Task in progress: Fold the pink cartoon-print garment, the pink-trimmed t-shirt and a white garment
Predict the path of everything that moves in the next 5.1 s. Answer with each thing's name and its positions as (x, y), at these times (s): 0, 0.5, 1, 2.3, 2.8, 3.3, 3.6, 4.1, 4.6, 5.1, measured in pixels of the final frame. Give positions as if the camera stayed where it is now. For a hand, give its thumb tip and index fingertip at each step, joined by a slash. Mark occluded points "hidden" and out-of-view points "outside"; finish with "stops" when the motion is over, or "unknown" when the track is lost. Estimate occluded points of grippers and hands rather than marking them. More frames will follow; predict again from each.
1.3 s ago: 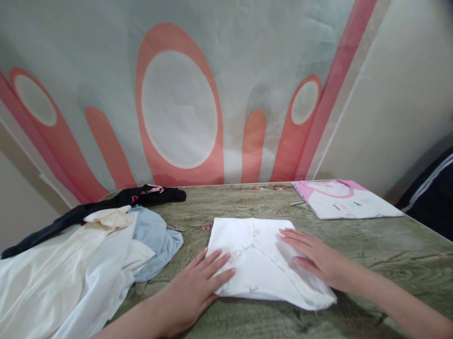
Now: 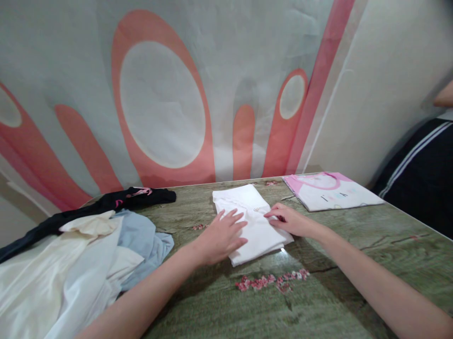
white garment: (249, 221) (248, 216) (243, 216) (244, 216) (248, 218) (248, 216) (250, 216) (250, 228) (251, 229) (243, 245)
left hand: (245, 242)/(248, 225) (242, 254)/(251, 238) (225, 257)/(234, 228) (234, 248)/(239, 242) (203, 217)/(207, 203) (207, 218)/(202, 199) (204, 215)/(204, 202) (203, 253)/(208, 236) (197, 248)/(212, 234) (187, 278)/(209, 264)
right hand: (272, 222)/(265, 217) (274, 224)/(267, 218) (266, 250)/(253, 243) (278, 220)/(269, 221) (286, 218)/(276, 216) (270, 220)/(273, 207) (272, 220)/(274, 208) (277, 217)/(275, 209) (281, 219)/(279, 211) (281, 247)/(274, 238)

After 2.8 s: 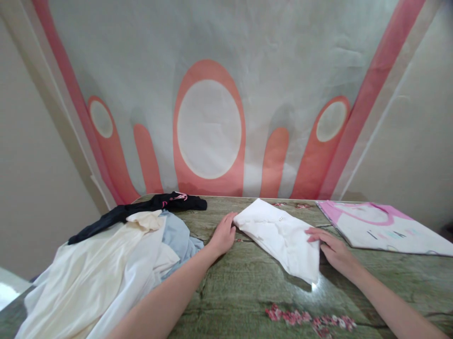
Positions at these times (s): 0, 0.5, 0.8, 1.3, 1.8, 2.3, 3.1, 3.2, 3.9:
white garment: (279, 237) (279, 236) (281, 236) (282, 249) (283, 250) (276, 265) (275, 276) (276, 276) (263, 248)
left hand: (234, 228)/(238, 215) (237, 230)/(234, 211) (235, 227)/(236, 213) (235, 264)/(240, 248) (229, 258)/(244, 247) (221, 285)/(242, 276) (224, 265)/(235, 262) (227, 247)/(233, 247) (236, 199)/(234, 198)
right hand: (324, 246)/(311, 241) (304, 245)/(307, 231) (306, 246)/(308, 232) (313, 243)/(308, 234) (317, 246)/(314, 236) (318, 278)/(310, 266) (340, 282)/(323, 274) (336, 266)/(321, 261) (281, 200)/(283, 202)

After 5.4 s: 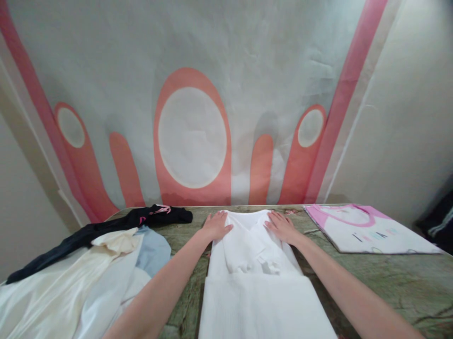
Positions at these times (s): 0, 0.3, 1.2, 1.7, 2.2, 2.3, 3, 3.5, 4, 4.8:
left hand: (232, 226)/(229, 214) (260, 220)/(254, 218) (254, 224)/(256, 215) (256, 222)/(261, 217) (255, 223)/(258, 223) (254, 223)/(258, 223) (256, 230)/(252, 217) (236, 221)/(238, 210) (253, 240)/(256, 233) (231, 223)/(233, 220)
right hand: (268, 222)/(268, 214) (283, 215)/(274, 204) (277, 213)/(268, 207) (273, 213)/(269, 209) (277, 214)/(272, 211) (271, 220)/(268, 213) (270, 230)/(266, 219) (272, 234)/(273, 221) (261, 232)/(257, 233) (251, 244)/(252, 243)

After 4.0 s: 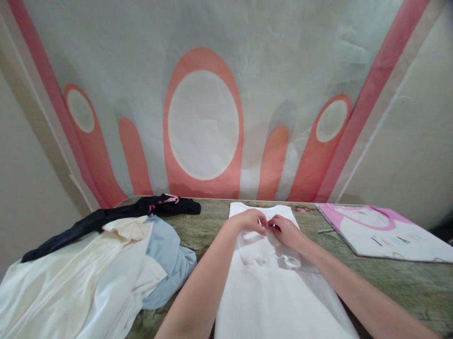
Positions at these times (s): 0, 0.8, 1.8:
left hand: (264, 235)/(267, 228) (244, 215)/(245, 213) (249, 220)/(251, 216)
right hand: (272, 227)/(267, 228) (262, 238)/(262, 238) (273, 235)/(266, 234)

